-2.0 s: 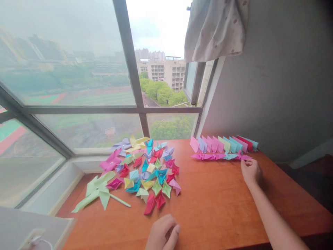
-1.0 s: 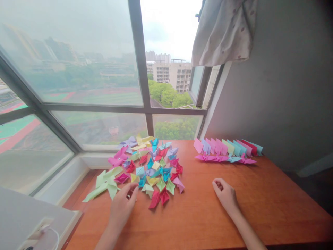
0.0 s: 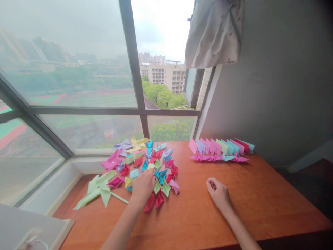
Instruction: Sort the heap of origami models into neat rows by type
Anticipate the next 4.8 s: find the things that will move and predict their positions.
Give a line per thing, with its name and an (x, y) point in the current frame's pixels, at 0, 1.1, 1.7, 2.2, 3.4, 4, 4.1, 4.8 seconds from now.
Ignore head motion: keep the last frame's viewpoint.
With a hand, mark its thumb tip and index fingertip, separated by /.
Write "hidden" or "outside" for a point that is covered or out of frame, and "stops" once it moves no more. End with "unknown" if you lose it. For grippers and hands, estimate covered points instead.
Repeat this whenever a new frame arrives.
teal paper crane: (162, 175) (183, 216) (180, 212) (174, 206) (177, 205) (231, 175) (244, 170) (249, 159)
left hand: (153, 177)/(153, 176) (183, 223)/(180, 227) (166, 205)/(169, 215) (175, 212)/(176, 215) (175, 210)/(173, 219) (183, 217)/(183, 225) stops
right hand: (208, 183)/(207, 185) (185, 209)/(186, 208) (190, 211)/(188, 208) (179, 228)/(175, 230) (190, 213)/(189, 212) (234, 181)/(235, 183) (248, 176)/(249, 178) (252, 163)/(252, 163)

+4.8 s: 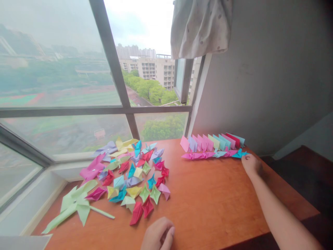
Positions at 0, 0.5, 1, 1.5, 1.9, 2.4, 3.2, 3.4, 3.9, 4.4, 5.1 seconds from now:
left hand: (172, 229)/(172, 237) (172, 229)/(173, 236) (173, 229)/(173, 236) (172, 230)/(173, 237) (172, 229)/(173, 236) (172, 229)/(173, 237) (172, 230)/(173, 237) (172, 229)/(173, 236) (172, 230)/(173, 237) (159, 226)/(162, 227) (132, 172)/(135, 171)
right hand: (243, 157)/(243, 157) (243, 155)/(242, 156) (239, 155)/(240, 154) (230, 155)/(232, 158) (231, 155)/(233, 158) (231, 155)/(232, 158) (230, 156)/(232, 158) (231, 156)/(232, 158) (233, 156)/(234, 157) (203, 178)/(203, 179) (191, 189)/(192, 191)

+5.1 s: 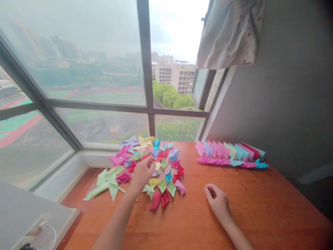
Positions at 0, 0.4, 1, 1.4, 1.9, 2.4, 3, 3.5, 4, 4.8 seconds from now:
lavender paper crane: (155, 154) (158, 156) (163, 160) (167, 163) (190, 215) (191, 209) (189, 220) (188, 211) (188, 215) (189, 208)
left hand: (155, 162)/(156, 162) (161, 150)/(159, 149) (158, 148)/(159, 150) (165, 159)/(166, 160) (191, 216)/(194, 219) (184, 219)/(185, 223) (184, 223)/(178, 233) (181, 215)/(177, 227) (183, 218)/(181, 229) (185, 212)/(184, 224)
right hand: (206, 189)/(205, 192) (206, 190)/(206, 193) (205, 189)/(205, 192) (204, 187)/(204, 190) (191, 199)/(193, 207) (198, 202)/(196, 209) (200, 206)/(202, 217) (204, 202)/(199, 201) (194, 209)/(194, 207) (194, 216)/(193, 219)

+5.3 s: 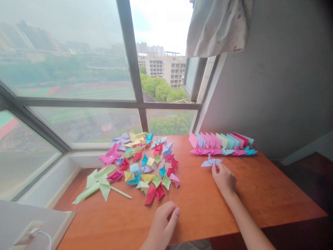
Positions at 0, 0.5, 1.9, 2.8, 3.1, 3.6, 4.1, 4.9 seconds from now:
lavender paper crane: (168, 147) (168, 147) (168, 147) (168, 145) (180, 147) (192, 198) (185, 213) (180, 201)
left hand: (179, 209)/(177, 222) (179, 209)/(176, 222) (175, 187)/(177, 188) (170, 150)/(167, 146) (172, 156)/(172, 148) (180, 210)/(180, 205) (184, 214)/(181, 222) (177, 203)/(174, 213)
right hand: (215, 167)/(215, 169) (211, 164)/(212, 166) (203, 174)/(206, 180) (203, 174)/(206, 181) (203, 173)/(203, 175) (194, 190)/(194, 188) (188, 205)/(189, 205) (199, 200)/(198, 204)

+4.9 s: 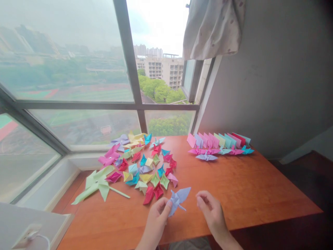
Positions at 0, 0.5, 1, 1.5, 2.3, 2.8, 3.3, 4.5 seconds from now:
lavender paper crane: (177, 199) (197, 184) (223, 162) (220, 158) stops
left hand: (174, 202)/(172, 212) (181, 203)/(180, 214) (182, 210)/(181, 220) (182, 211)/(181, 220) (178, 207)/(180, 215) (141, 184)/(143, 185) (124, 171)/(126, 172) (155, 145)/(152, 143)
right hand: (196, 199)/(195, 202) (203, 193)/(203, 196) (226, 167)/(227, 170) (222, 162)/(223, 166) (209, 173)/(209, 176) (198, 180)/(199, 183) stops

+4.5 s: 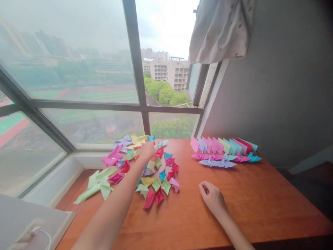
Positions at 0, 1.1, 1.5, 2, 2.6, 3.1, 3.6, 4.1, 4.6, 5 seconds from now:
red paper crane: (160, 152) (183, 180) (188, 214) (187, 220) (186, 205) (227, 181) (240, 167) stops
left hand: (157, 147)/(155, 145) (175, 185)/(174, 180) (186, 219)/(184, 220) (181, 222)/(177, 231) (184, 210)/(181, 220) (185, 215)/(181, 227) (183, 216)/(181, 226) (182, 216)/(180, 226) (182, 216)/(181, 225) (180, 207)/(181, 216)
right hand: (200, 186)/(201, 190) (204, 184)/(195, 186) (193, 205)/(192, 206) (199, 208)/(199, 209) (192, 217)/(190, 212) (230, 187)/(231, 187) (242, 170)/(242, 171) (239, 167)/(240, 166) (230, 174)/(230, 175) (197, 178)/(196, 179)

